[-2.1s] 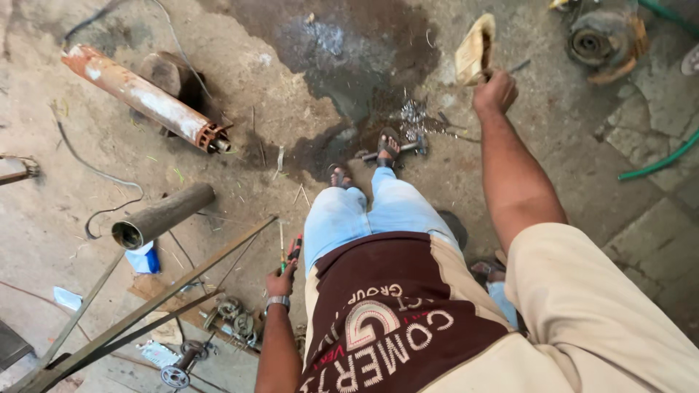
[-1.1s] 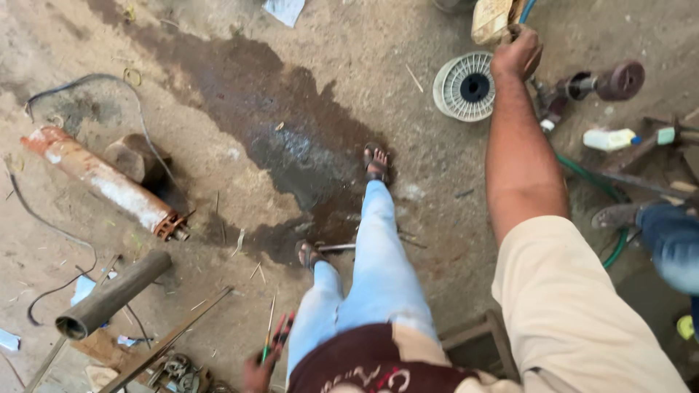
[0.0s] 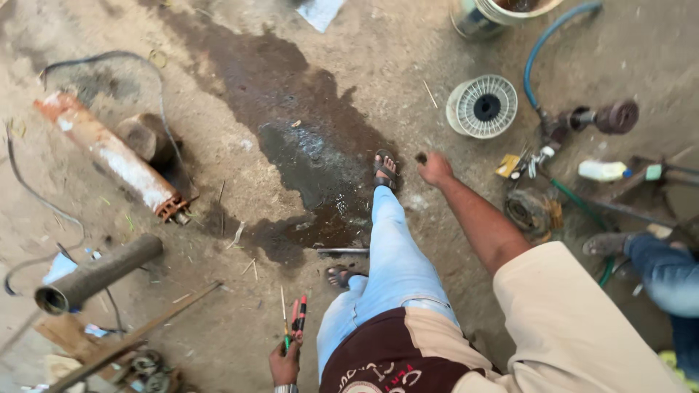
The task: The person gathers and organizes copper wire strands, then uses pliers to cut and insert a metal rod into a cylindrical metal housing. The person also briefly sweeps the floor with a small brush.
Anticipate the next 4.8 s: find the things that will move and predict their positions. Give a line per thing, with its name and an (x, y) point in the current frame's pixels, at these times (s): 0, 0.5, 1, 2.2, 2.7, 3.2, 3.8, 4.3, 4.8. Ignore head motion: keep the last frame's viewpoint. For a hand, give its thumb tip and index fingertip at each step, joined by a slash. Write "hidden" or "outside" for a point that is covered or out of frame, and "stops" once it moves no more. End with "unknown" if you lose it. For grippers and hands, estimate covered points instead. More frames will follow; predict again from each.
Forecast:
green-handled screwdriver: (285, 324) outside outside outside outside outside outside outside outside
red and black pliers: (298, 321) outside outside outside outside outside outside outside outside
left hand: (303, 317)/(302, 313) outside outside outside outside outside outside outside outside
right hand: (409, 158)/(412, 147) (255, 339)/(246, 330) outside outside outside outside outside outside outside

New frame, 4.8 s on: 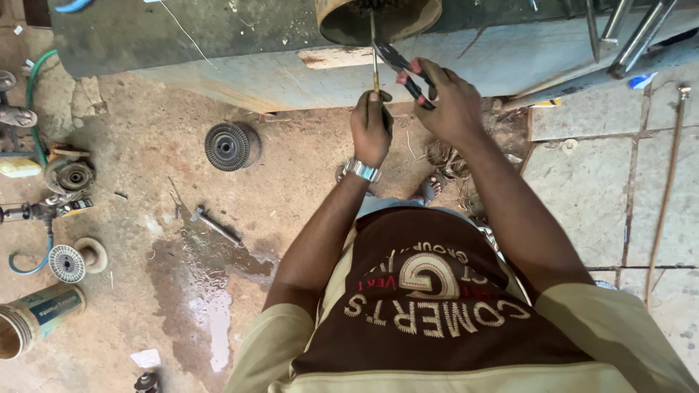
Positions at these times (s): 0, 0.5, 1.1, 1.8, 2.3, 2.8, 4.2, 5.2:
green-handled screwdriver: (376, 76) (368, 71) (366, 84) (360, 72) (351, 69) (355, 86) (352, 77) (346, 67)
red and black pliers: (408, 75) (427, 87) (401, 75) (398, 80) (411, 65) (388, 78) (390, 59) (390, 57)
left hand: (374, 92)/(391, 100) (367, 85)/(384, 91) (366, 98)/(380, 102) (362, 88)/(369, 90) (353, 83)/(359, 82) (359, 101)/(362, 98) (356, 95)/(358, 93) (351, 83)/(352, 78)
right hand: (419, 108)/(422, 61) (430, 122)/(444, 78) (406, 104)/(417, 56) (400, 107)/(411, 59) (409, 99)/(426, 52) (388, 105)/(396, 63) (384, 95)/(395, 52) (383, 92)/(398, 48)

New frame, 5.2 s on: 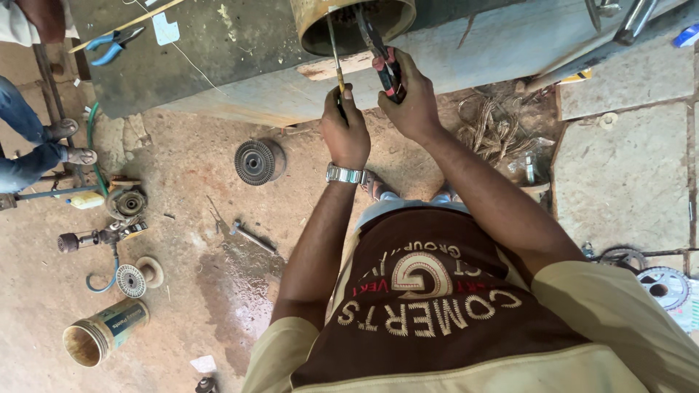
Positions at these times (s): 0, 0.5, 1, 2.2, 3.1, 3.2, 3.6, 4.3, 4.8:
green-handled screwdriver: (340, 76) (343, 76) (349, 90) (389, 81) (394, 77) (389, 77) (391, 72) (387, 71) (392, 70)
red and black pliers: (382, 60) (388, 53) (383, 64) (425, 68) (434, 57) (433, 66) (419, 61) (424, 77) (413, 57)
left hand: (345, 91)/(347, 86) (355, 88)/(356, 92) (360, 102)/(363, 105) (386, 96)/(405, 102) (390, 95)/(408, 102) (386, 94)/(405, 101) (385, 87)/(406, 96) (380, 84)/(403, 92) (384, 80)/(410, 90)
right hand: (380, 95)/(388, 50) (374, 85)/(388, 47) (378, 101)/(390, 64) (434, 106)/(440, 54) (448, 89)/(448, 41) (447, 100)/(451, 52) (433, 94)/(435, 43) (439, 103)/(442, 58) (429, 92)/(434, 33)

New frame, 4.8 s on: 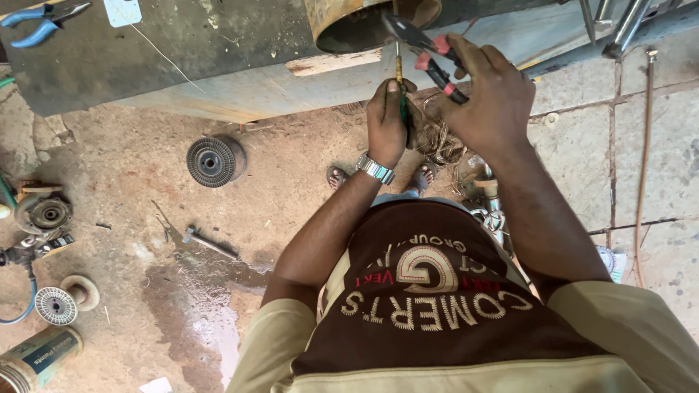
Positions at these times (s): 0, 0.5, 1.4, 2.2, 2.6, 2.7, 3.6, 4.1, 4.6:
green-handled screwdriver: (399, 70) (407, 78) (410, 75) (402, 69) (409, 79) (425, 80) (401, 89) (399, 103) (376, 121)
red and black pliers: (429, 59) (449, 43) (446, 47) (466, 67) (477, 68) (479, 69) (501, 94) (527, 84) (514, 33)
left hand: (391, 81)/(414, 92) (398, 91)/(419, 99) (402, 87)/(425, 97) (392, 80)/(418, 87) (397, 85)/(428, 90) (409, 87)/(438, 95) (393, 75)/(421, 84) (390, 101)/(414, 112) (366, 133)/(386, 139)
right hand: (442, 95)/(455, 35) (465, 84)/(477, 24) (464, 81)/(461, 27) (481, 99)/(482, 51) (491, 97)/(493, 51) (486, 99)/(492, 55) (494, 111)/(491, 83) (519, 105)/(527, 76) unknown

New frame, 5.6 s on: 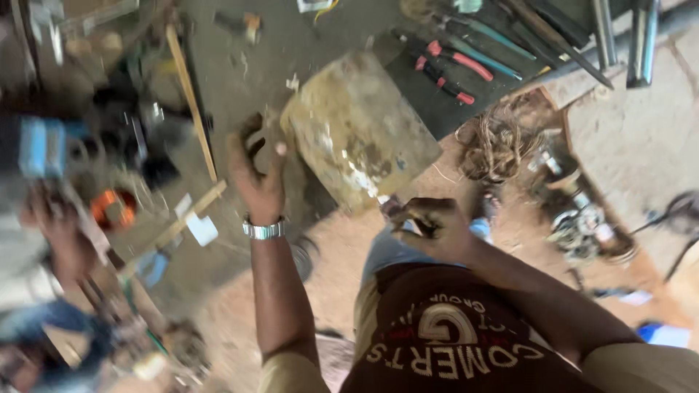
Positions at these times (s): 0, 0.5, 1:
green-handled screwdriver: (406, 222) (376, 225) (415, 187)
cylindrical metal housing: (358, 133) (364, 129) (409, 106)
left hand: (280, 146)/(262, 129) (297, 113)/(300, 114) (332, 70)/(322, 70)
right hand: (399, 238)/(401, 219) (358, 231)/(362, 205) (391, 189)/(398, 182)

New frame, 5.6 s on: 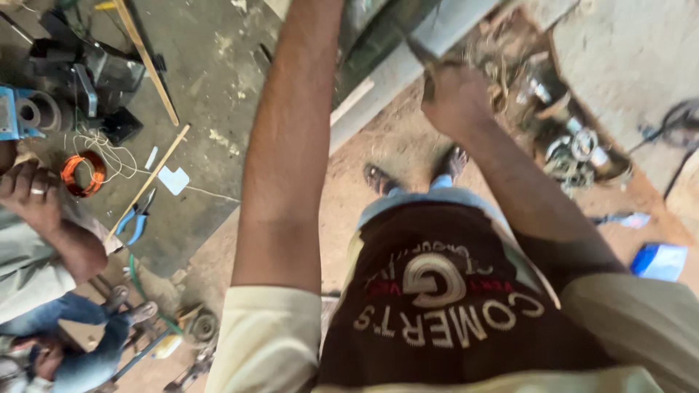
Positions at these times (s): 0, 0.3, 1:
green-handled screwdriver: (424, 57) (435, 70) (359, 67)
cylindrical metal housing: hidden (359, 10) outside
right hand: (429, 79)/(417, 40) (415, 90)/(417, 79) (345, 69)/(355, 75)

